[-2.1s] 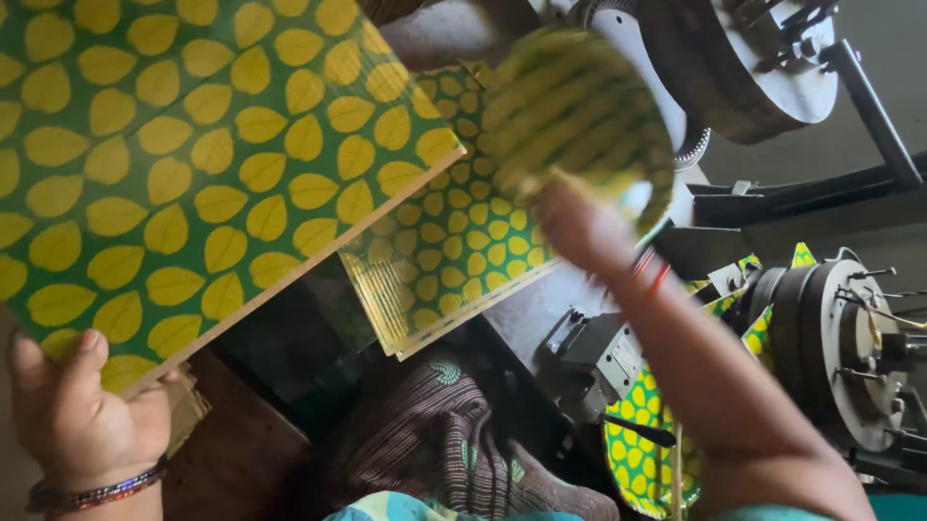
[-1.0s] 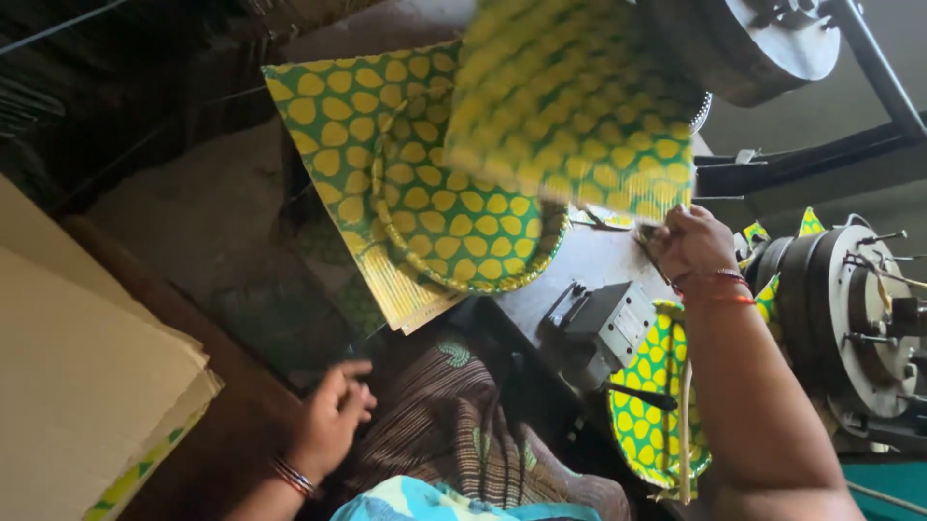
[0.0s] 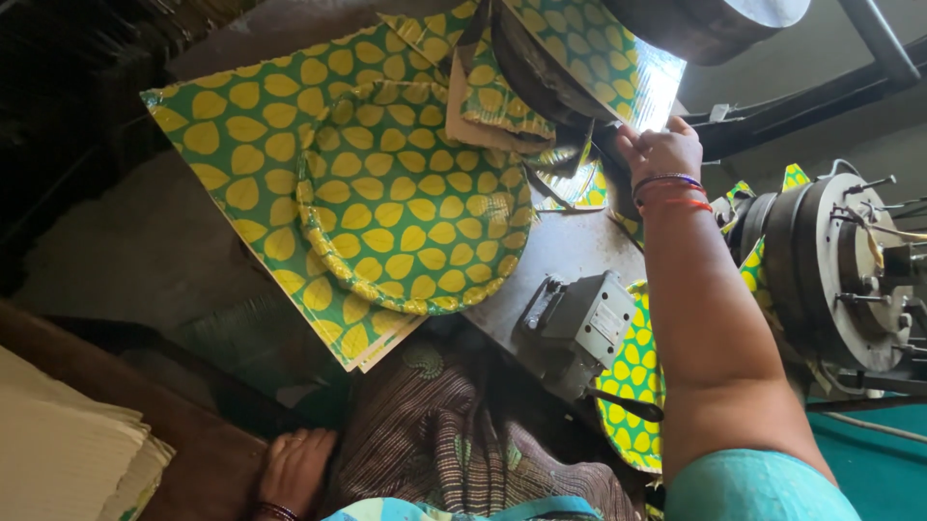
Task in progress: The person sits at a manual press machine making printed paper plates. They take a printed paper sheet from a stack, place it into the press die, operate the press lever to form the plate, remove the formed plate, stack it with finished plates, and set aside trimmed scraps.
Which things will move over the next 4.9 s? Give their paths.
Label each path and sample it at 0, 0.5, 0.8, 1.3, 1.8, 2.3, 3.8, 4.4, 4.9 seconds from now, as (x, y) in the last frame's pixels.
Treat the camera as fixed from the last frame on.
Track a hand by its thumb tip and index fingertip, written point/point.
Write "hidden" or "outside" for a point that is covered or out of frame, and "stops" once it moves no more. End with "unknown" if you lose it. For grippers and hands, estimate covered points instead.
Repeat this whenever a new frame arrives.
black press lever: (634, 407) (634, 407) (634, 407) (602, 383) (574, 343) (567, 344) (556, 340) hidden hidden
left hand: (320, 451)/(329, 430) (314, 439)/(327, 421) (299, 435)/(310, 416) (297, 423)/(303, 415) (296, 421)/(301, 410) (299, 422)/(304, 409) (308, 420)/(312, 407) (307, 416)/(310, 406) (318, 402)/(325, 387)
right hand: (656, 132)/(660, 111) (665, 147)/(690, 143) (621, 331)/(600, 311) (559, 390)/(549, 369) (540, 366)/(532, 341) (542, 367)/(533, 341) (548, 362)/(535, 333) (634, 236)/(637, 228) (608, 293)/(600, 268)

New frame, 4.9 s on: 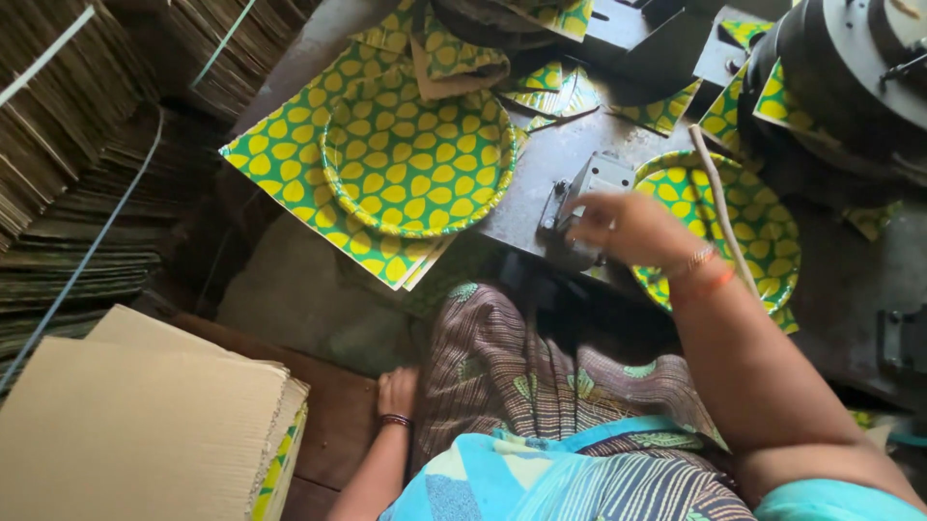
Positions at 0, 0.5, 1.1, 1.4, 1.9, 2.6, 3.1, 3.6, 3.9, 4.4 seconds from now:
green and yellow leaf-print sheet: (558, 14) (558, 14) (558, 14) (558, 14) (537, 44) hidden hidden hidden hidden hidden
leaf-print paper plate: (419, 153) (419, 153) (419, 153) (419, 153) (419, 153) (419, 153) (419, 153) (466, 182) (537, 307) (694, 259)
black press lever: hidden (573, 302) (567, 293) (668, 257) (668, 257) (668, 257) (668, 257) (668, 257) hidden hidden
leaf-print paper trimming: hidden hidden hidden hidden (444, 1) (374, 16) hidden hidden hidden hidden
left hand: (413, 376)/(416, 364) (420, 364)/(424, 353) (416, 360)/(421, 347) (415, 364)/(417, 356) (366, 111)/(367, 117) (366, 31)/(365, 30) (519, 91)/(507, 60) (384, 196)/(344, 151) (283, 332)/(285, 291) (347, 330)/(327, 315)
right hand: (580, 226)/(573, 204) (554, 324)/(545, 300) (551, 316)/(545, 286) (614, 211)/(603, 196) (618, 57)/(620, 70) (630, 91)/(631, 86) (673, 210)/(676, 165) (559, 349)/(536, 295) (590, 368)/(589, 347) (666, 334)/(666, 308)

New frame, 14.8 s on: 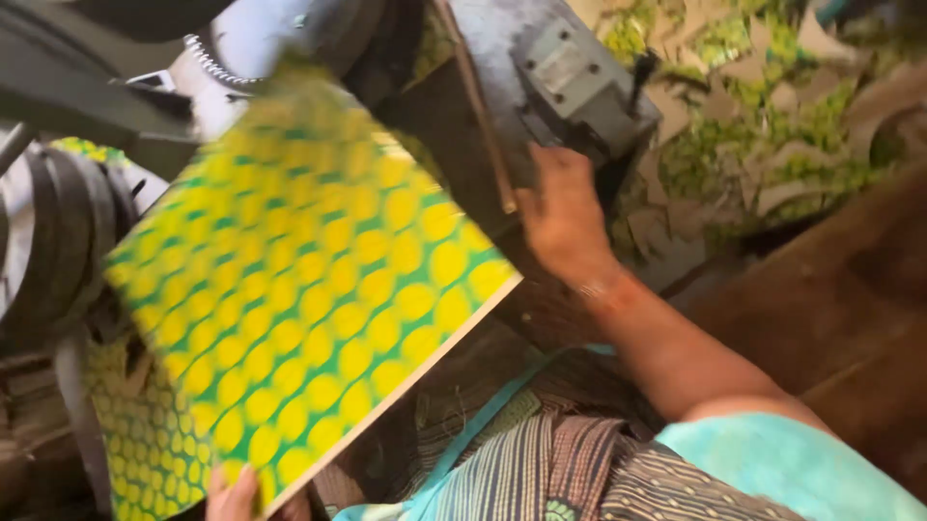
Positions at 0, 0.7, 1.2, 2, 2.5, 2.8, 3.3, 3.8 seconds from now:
black press lever: (640, 80) (640, 80) (640, 80) (515, 42) (630, 145) (625, 152) (629, 144) (634, 141)
green and yellow leaf-print sheet: hidden (311, 127) (308, 66) (273, 110) stops
right hand: (524, 195)/(527, 159) (437, 133)/(439, 96) (403, 22)/outside (448, 66)/(437, 42) (607, 123)/(597, 126) (610, 140)/(600, 139) (614, 137)/(605, 134) (625, 130)/(615, 128)

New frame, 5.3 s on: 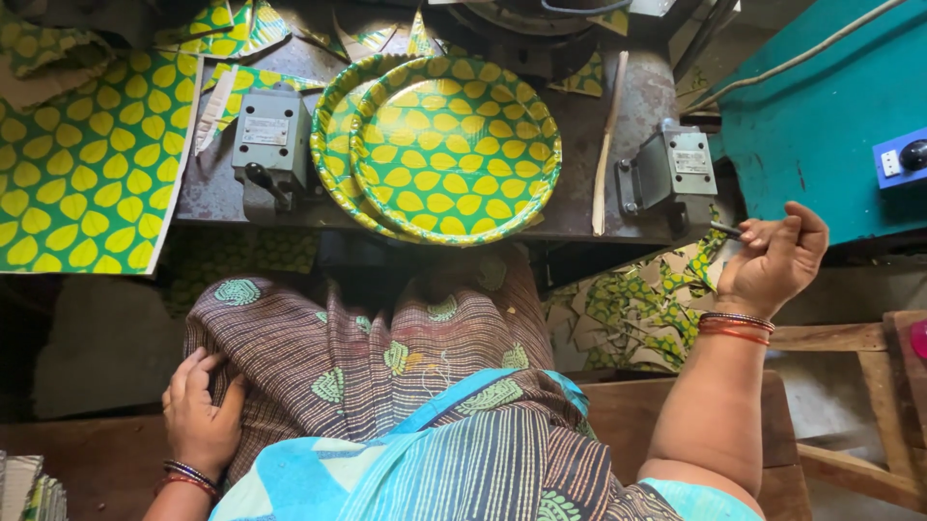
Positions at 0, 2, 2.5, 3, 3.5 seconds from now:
leaf-print paper plate: (456, 151) hidden (698, 349) (779, 454) (779, 454)
black press lever: (729, 230) hidden hidden hidden (727, 139)
green and yellow leaf-print sheet: hidden hidden hidden (189, 136) (321, 215)

